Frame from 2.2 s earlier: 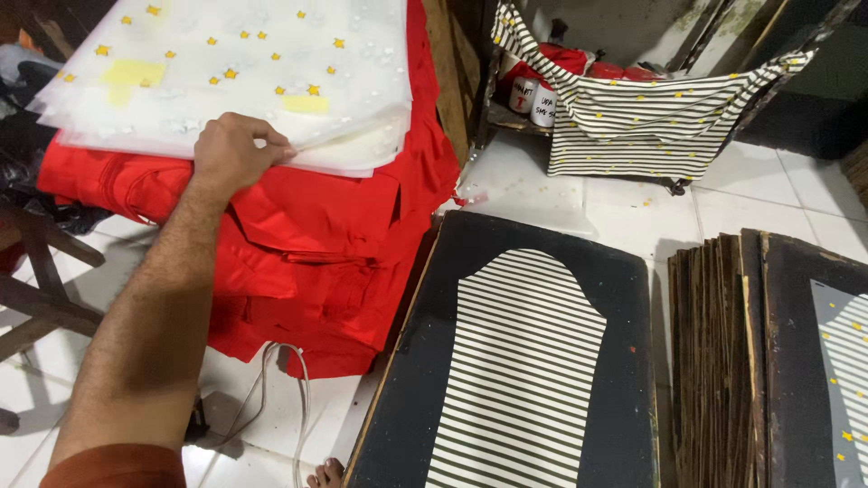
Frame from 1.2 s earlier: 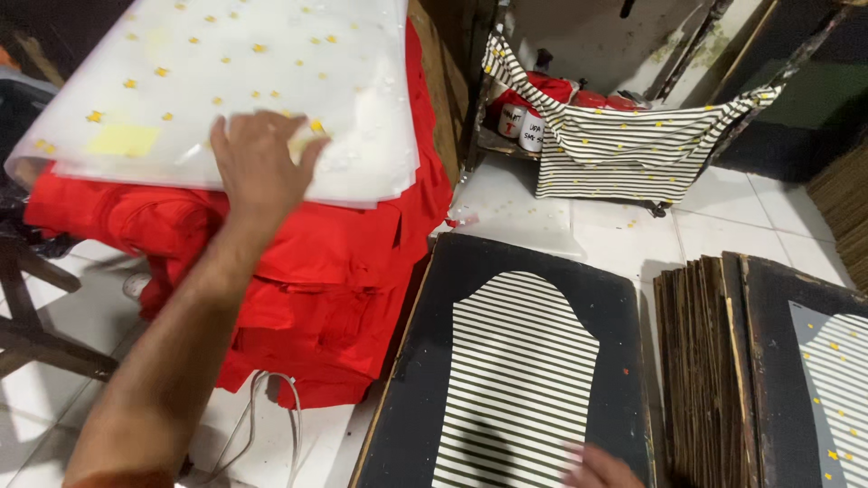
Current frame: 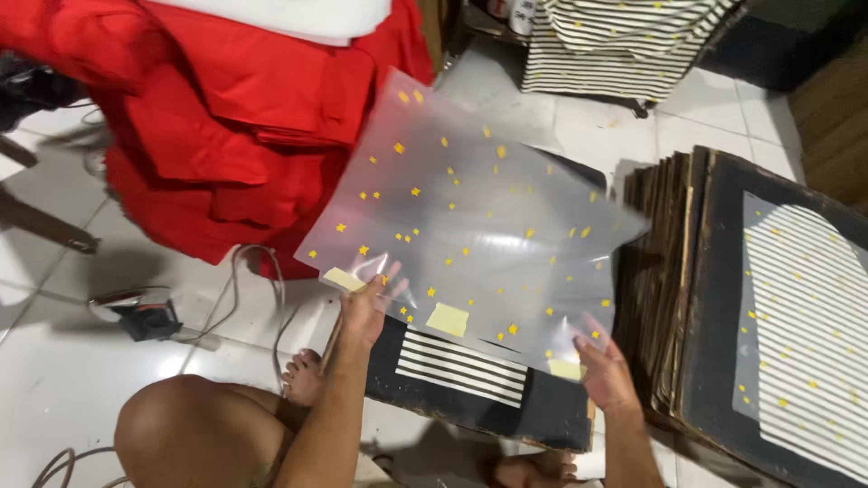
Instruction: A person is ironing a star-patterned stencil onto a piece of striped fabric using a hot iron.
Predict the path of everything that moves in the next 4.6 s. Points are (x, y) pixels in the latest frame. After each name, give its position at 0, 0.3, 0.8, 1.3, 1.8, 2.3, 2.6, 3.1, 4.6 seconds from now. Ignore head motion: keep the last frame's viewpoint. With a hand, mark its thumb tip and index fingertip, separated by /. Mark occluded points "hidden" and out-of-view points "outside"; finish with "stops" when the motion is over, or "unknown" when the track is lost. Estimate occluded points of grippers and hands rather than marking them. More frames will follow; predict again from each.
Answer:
translucent star-patterned stencil sheet: (468, 233) (472, 293) (468, 288) (483, 261) (490, 270) (469, 254) (478, 261) (485, 258) (489, 259)
left hand: (381, 278)/(364, 253) (394, 311)/(376, 290) (353, 300)/(351, 289) (389, 354)/(383, 349) (422, 337)/(416, 336) (382, 342)/(360, 339) (379, 340)/(364, 331) (399, 334)/(387, 317) (410, 345)/(399, 321)
right hand: (577, 340)/(585, 313) (558, 383)/(562, 366) (560, 398)/(562, 386) (642, 291)/(666, 279) (515, 383)/(534, 369) (531, 368)/(550, 357) (528, 391)/(549, 387) (527, 375)/(542, 350) (525, 381)/(543, 359)

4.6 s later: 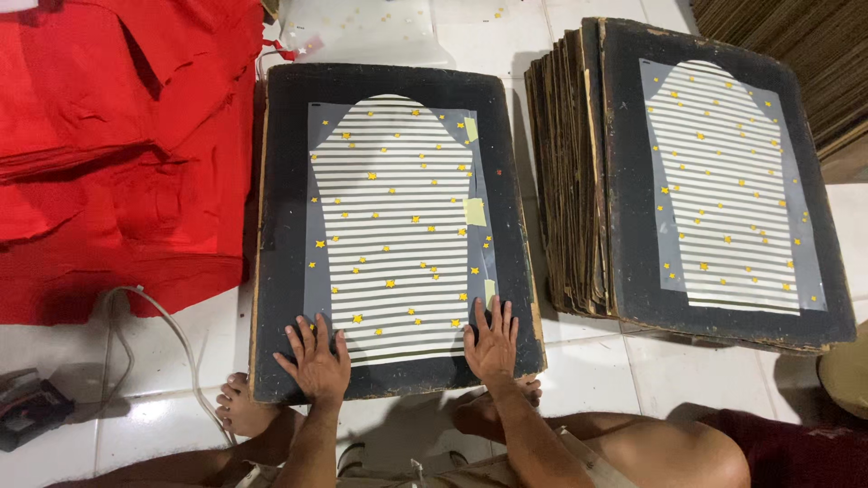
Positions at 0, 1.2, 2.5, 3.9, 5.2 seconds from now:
left hand: (339, 336)/(319, 315) (335, 332)/(313, 315) (328, 331)/(303, 315) (326, 328)/(308, 313) (315, 330)/(296, 319)

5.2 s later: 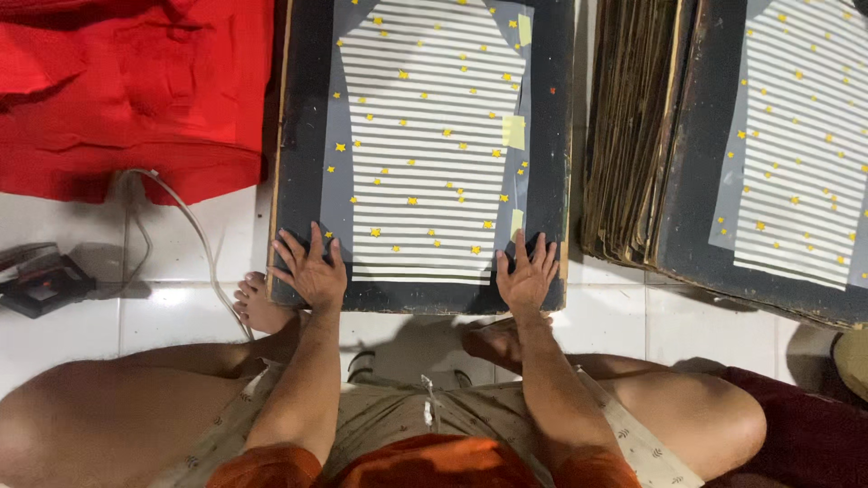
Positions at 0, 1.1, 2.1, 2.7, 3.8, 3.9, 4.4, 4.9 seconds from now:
left hand: (334, 240)/(315, 226) (345, 244)/(318, 249) (338, 244)/(324, 229) (341, 243)/(328, 231) (341, 240)/(330, 235) (340, 240)/(329, 235) (333, 240)/(323, 230) (333, 238)/(322, 226)

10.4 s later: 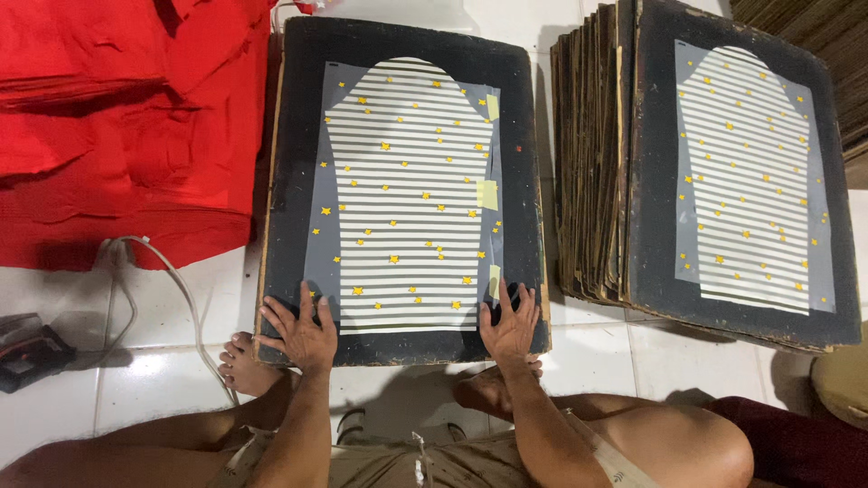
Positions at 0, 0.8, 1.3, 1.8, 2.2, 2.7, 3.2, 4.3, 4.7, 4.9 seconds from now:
left hand: (322, 301)/(304, 286) (321, 298)/(307, 284) (320, 297)/(306, 284) (322, 295)/(305, 282) (320, 299)/(305, 283) (318, 298)/(307, 282) (321, 298)/(309, 283) (298, 289)/(260, 286) outside (13, 377)/(15, 393)
right hand: (484, 306)/(501, 281) (475, 307)/(492, 281) (477, 305)/(492, 282) (485, 307)/(496, 284) (483, 309)/(494, 286) (482, 307)/(493, 287) (485, 308)/(496, 286) (495, 294)/(501, 284) (511, 278)/(524, 275) (511, 283)/(528, 272)

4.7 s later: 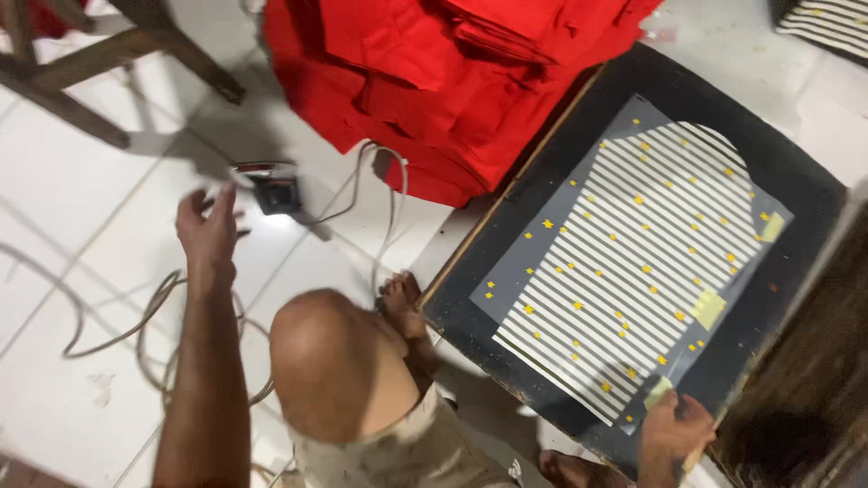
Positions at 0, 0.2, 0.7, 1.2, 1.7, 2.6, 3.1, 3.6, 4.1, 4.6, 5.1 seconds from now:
corded electric clothes iron: (271, 187) (269, 194) (270, 171) (462, 204) (778, 282) (536, 298) (536, 296) (546, 291) (547, 261) (549, 263) (545, 289)
left hand: (235, 189)/(216, 189) (259, 200)/(249, 210) (251, 207)/(262, 196) (428, 321)/(424, 311) (501, 366)/(488, 368) (485, 313)/(475, 262) (480, 309)/(498, 260) (489, 298)/(515, 264) (498, 303)/(518, 278) (495, 303)/(520, 276) (488, 292)/(521, 269)
right hand: (672, 390)/(689, 399) (680, 401)/(704, 403) (424, 318)/(446, 262) (521, 290)/(537, 264) outside (544, 280)/(563, 277) (546, 280)/(563, 273) (559, 274)/(576, 269) (557, 242)/(574, 241) (561, 245)/(578, 244) (558, 272)/(572, 267)

